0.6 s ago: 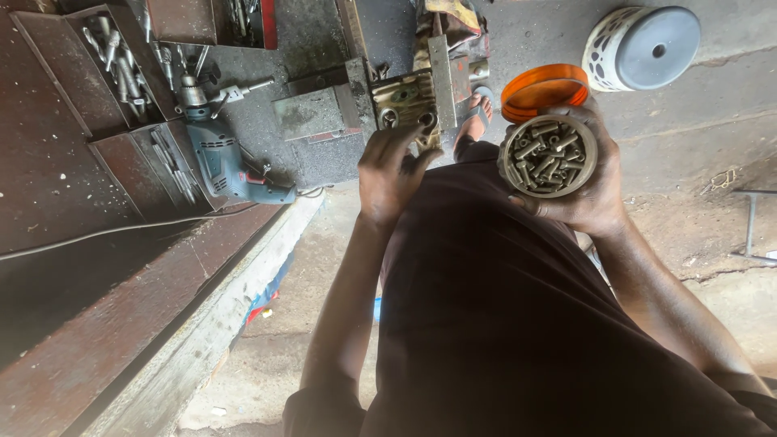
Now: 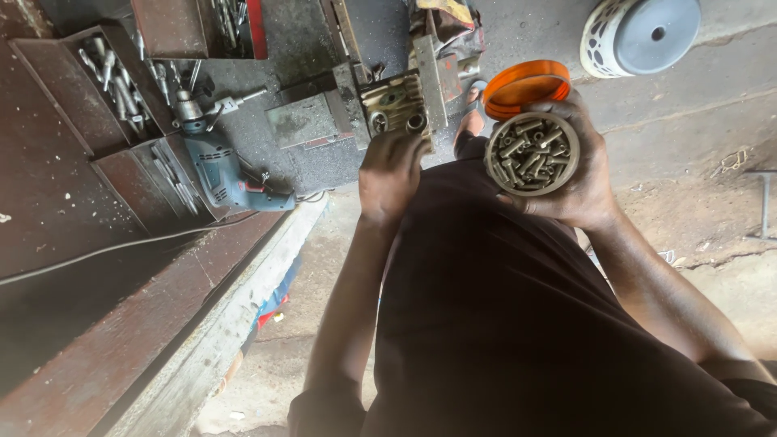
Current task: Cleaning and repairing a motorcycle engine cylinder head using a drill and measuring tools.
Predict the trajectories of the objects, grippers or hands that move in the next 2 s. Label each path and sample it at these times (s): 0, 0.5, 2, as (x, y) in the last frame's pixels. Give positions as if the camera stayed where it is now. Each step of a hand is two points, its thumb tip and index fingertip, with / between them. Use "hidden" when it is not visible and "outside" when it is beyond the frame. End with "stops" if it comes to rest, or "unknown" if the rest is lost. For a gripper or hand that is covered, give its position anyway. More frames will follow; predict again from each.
left hand: (428, 146)/(418, 139) (419, 149)/(419, 134) (406, 146)/(397, 143)

